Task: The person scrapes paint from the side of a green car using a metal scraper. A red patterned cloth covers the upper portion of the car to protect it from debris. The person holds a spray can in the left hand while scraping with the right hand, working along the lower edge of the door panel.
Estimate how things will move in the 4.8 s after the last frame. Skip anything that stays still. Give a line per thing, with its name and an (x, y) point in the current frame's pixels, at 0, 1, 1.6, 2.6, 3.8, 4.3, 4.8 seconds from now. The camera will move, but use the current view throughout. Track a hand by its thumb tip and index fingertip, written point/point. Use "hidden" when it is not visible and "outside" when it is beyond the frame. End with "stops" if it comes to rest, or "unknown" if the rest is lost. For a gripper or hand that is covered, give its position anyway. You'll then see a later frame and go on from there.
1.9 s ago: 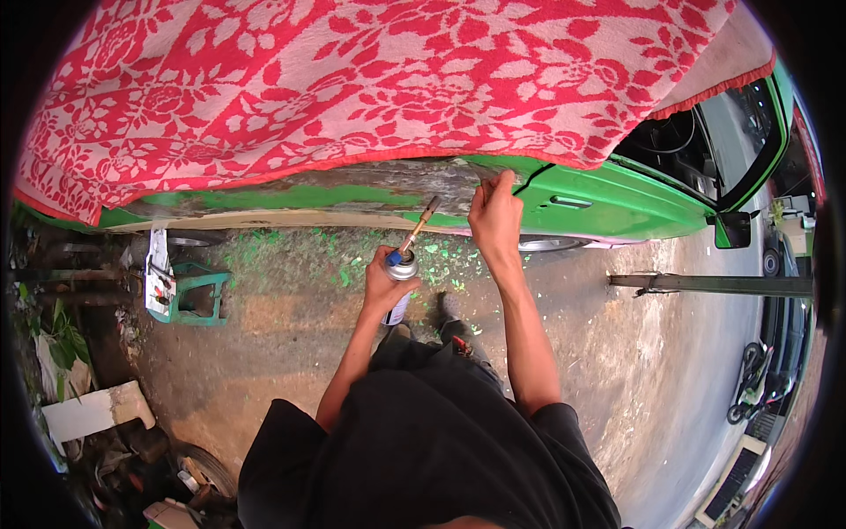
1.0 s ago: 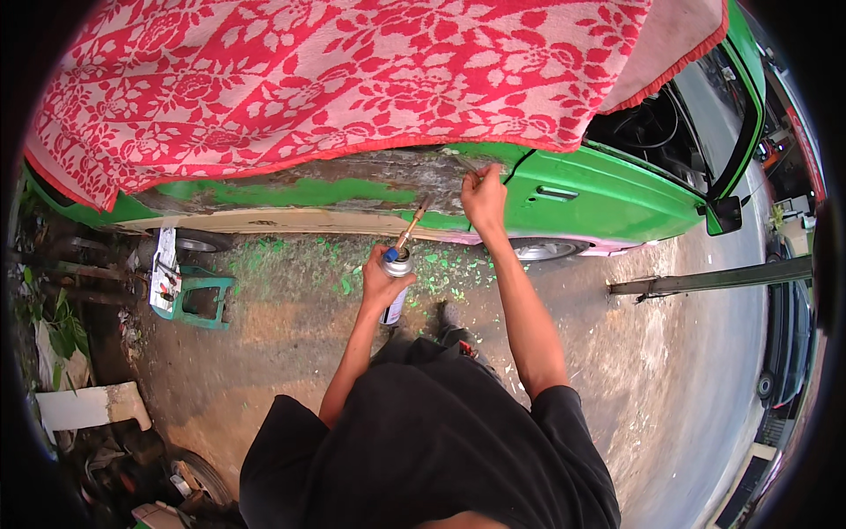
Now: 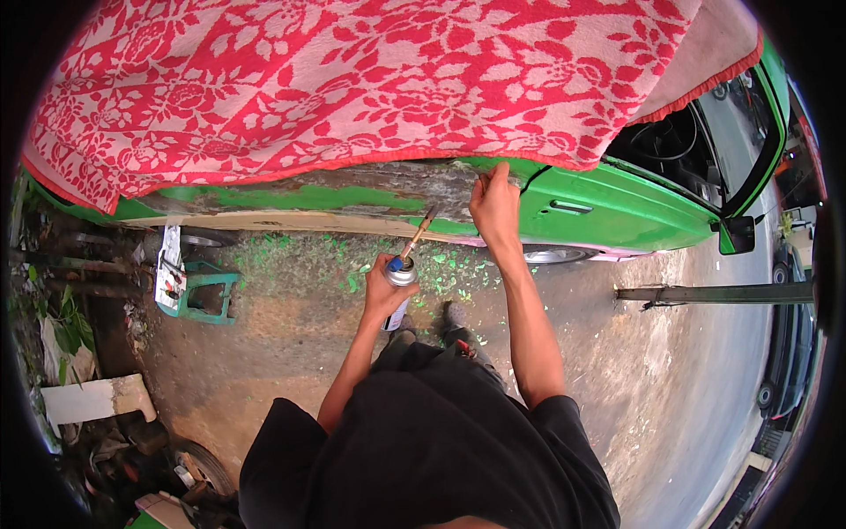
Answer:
spray can with torch nozzle: (400, 271) (397, 271) (390, 274) (389, 244) (365, 245) (362, 248) (354, 252)
metal scraper with wooden handle: (482, 175) (479, 173) (478, 217) (461, 202) (459, 201) (457, 200) (473, 210)
left hand: (416, 284)/(397, 265) (412, 282)/(394, 262) (408, 285)/(388, 267) (401, 263)/(388, 234) (377, 264)/(367, 236) (374, 265)/(362, 237) (367, 267)/(354, 243)
right hand: (479, 181)/(493, 173) (478, 179)/(491, 173) (474, 227)/(489, 229) (459, 214)/(444, 223) (454, 209)/(439, 221) (451, 207)/(436, 219) (467, 220)/(452, 232)

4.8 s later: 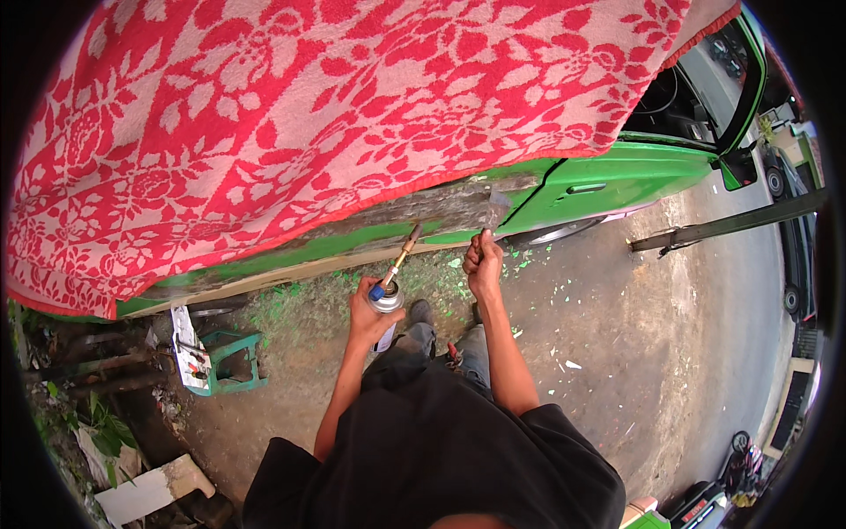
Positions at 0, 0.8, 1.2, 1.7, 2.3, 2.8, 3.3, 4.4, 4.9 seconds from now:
spray can with torch nozzle: (385, 296) (390, 289) (397, 293) (391, 296) (412, 294) (454, 297) (472, 285) (500, 289) (505, 288)
metal scraper with wooden handle: (493, 218) (474, 211) (477, 209) (476, 208) (518, 246) (526, 215) (528, 199) (502, 186) (522, 182)
left hand: (403, 308)/(382, 286) (409, 304)/(387, 278) (414, 307)/(393, 282) (406, 310)/(386, 287) (429, 307)/(408, 287) (476, 303)/(449, 290) (494, 289)/(467, 281) (522, 284)/(495, 287) (526, 286)/(498, 286)
right hand: (490, 230)/(477, 246) (470, 221)/(457, 236) (471, 220)/(459, 238) (473, 218)/(461, 238) (522, 254)/(510, 269) (539, 225)/(537, 226) (543, 210)/(548, 198) (517, 195)/(514, 182) (535, 193)/(534, 181)

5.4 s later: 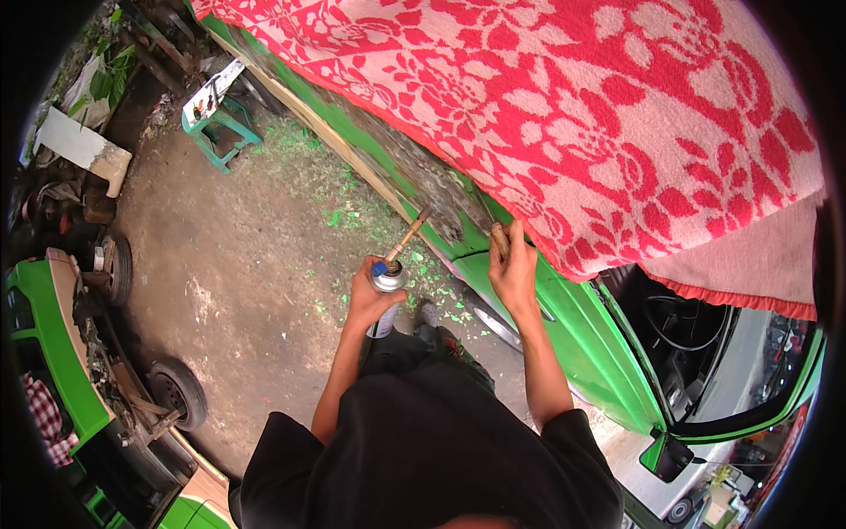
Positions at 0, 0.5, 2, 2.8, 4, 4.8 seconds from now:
spray can with torch nozzle: (387, 275) (383, 272) (371, 263) (361, 258) stops
metal scraper with wooden handle: (493, 224) (489, 222) (473, 223) (466, 221) (467, 222) (458, 214)
left hand: (404, 293)/(388, 268) (399, 290)/(383, 267) (383, 283)/(370, 255) (374, 277)/(362, 249) stops
right hand: (495, 242)/(504, 234) (489, 242)/(501, 236) (476, 244)/(490, 240) (463, 232)/(476, 231) (465, 236)/(478, 238) (457, 235)/(472, 234)

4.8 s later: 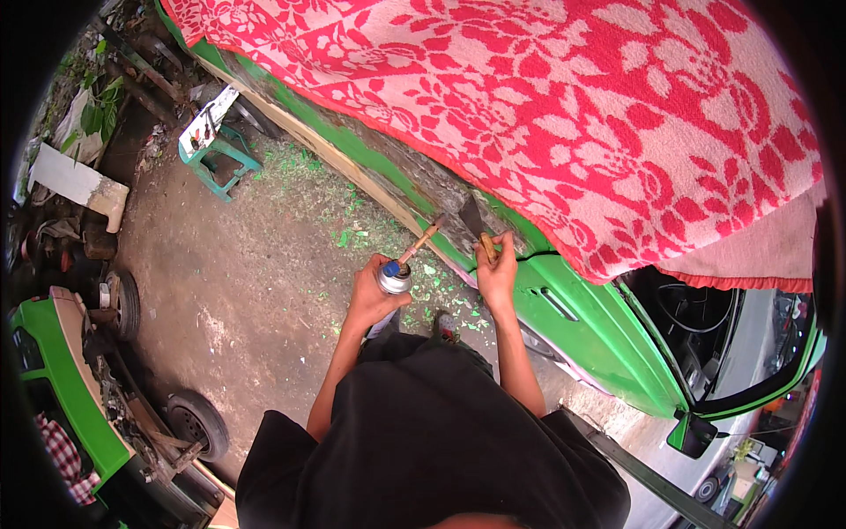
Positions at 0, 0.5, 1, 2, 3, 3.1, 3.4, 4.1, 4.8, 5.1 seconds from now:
spray can with torch nozzle: (394, 276) (388, 275) (388, 276) (367, 280) (401, 272) (402, 270) (405, 263) (411, 251) stops
metal scraper with wooden handle: (480, 229) (484, 228) (485, 231) (442, 210) (452, 166) (450, 165) (441, 169) (433, 173) hidden hidden
left hand: (407, 295)/(393, 268) (404, 293)/(389, 267) (404, 295)/(390, 269) (382, 297)/(366, 276) (412, 295)/(403, 269) (413, 294)/(404, 268) (413, 286)/(406, 259) (421, 271)/(412, 246) stops
right hand: (481, 249)/(495, 247) (481, 243)/(495, 243) (484, 245)/(498, 247) (448, 228)/(463, 225) (455, 183)/(463, 167) (454, 182)/(458, 164) (453, 179)/(442, 168) (449, 175)/(430, 166) stops

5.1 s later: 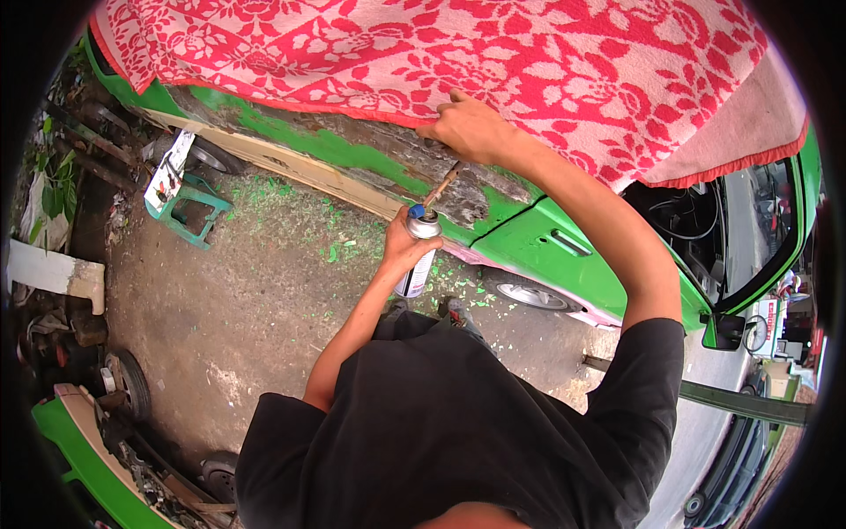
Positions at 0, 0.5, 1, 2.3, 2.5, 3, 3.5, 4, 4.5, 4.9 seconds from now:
spray can with torch nozzle: (423, 225) (422, 223) (423, 223) (352, 266) (354, 273) (366, 278) (376, 274) (373, 282) stops
metal scraper with wooden handle: hidden hidden hidden (503, 196) (500, 200) (498, 186) (491, 180) (494, 184) (484, 181) (492, 185)
left hand: (440, 240)/(423, 221) (440, 239)/(425, 219) (440, 239)/(425, 218) (369, 278)/(351, 264) (370, 283)/(352, 271) (384, 289)/(365, 277) (395, 284)/(375, 271) (395, 289)/(373, 278) stops
right hand: (447, 137)/(428, 134) (445, 137)/(423, 137) (445, 135)/(424, 134) (513, 206)/(523, 212) (512, 210)/(522, 211) (503, 201)/(511, 196) (494, 191)/(501, 184) (494, 188)/(502, 185) (494, 192)/(504, 190) (497, 192)/(506, 191)

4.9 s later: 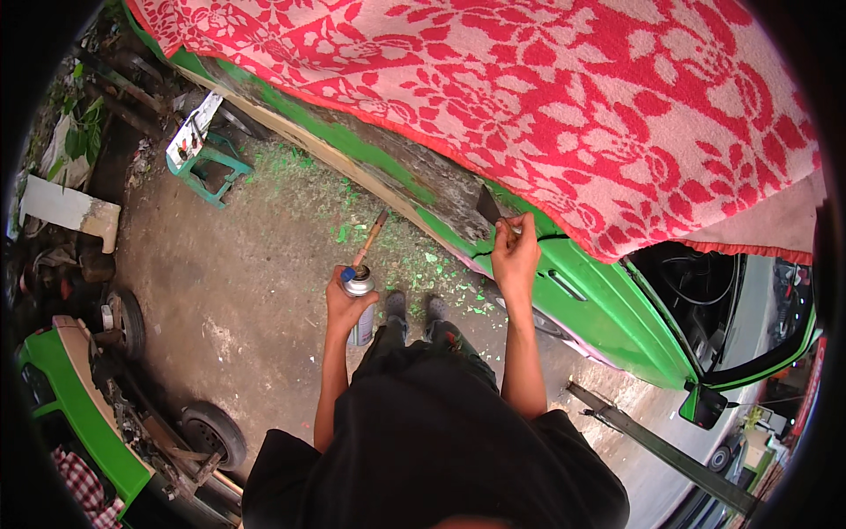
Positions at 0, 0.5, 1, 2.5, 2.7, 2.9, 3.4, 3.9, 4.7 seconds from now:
spray can with torch nozzle: (357, 282) (359, 280) (358, 279) (369, 279) (361, 282) (364, 278) (389, 262) (384, 266) (374, 263)
metal scraper with wooden handle: (494, 214) (494, 214) (473, 206) (476, 207) (482, 207) (480, 207) (490, 219) stops
left hand: (376, 293)/(357, 278) (377, 292)/(358, 277) (376, 292)/(357, 277) (387, 295)/(367, 274) (379, 298)/(361, 276) (383, 293)/(365, 273) (403, 278)/(387, 257) (400, 282)/(384, 260) (392, 280)/(374, 257)
right hand: (498, 223)/(508, 224) (500, 221)/(510, 223) (486, 217)/(495, 217) (485, 220)/(494, 224) (492, 216)/(501, 219) (490, 221)/(498, 222) (500, 236)/(507, 238) (496, 235)/(503, 238) (493, 236)/(500, 240)

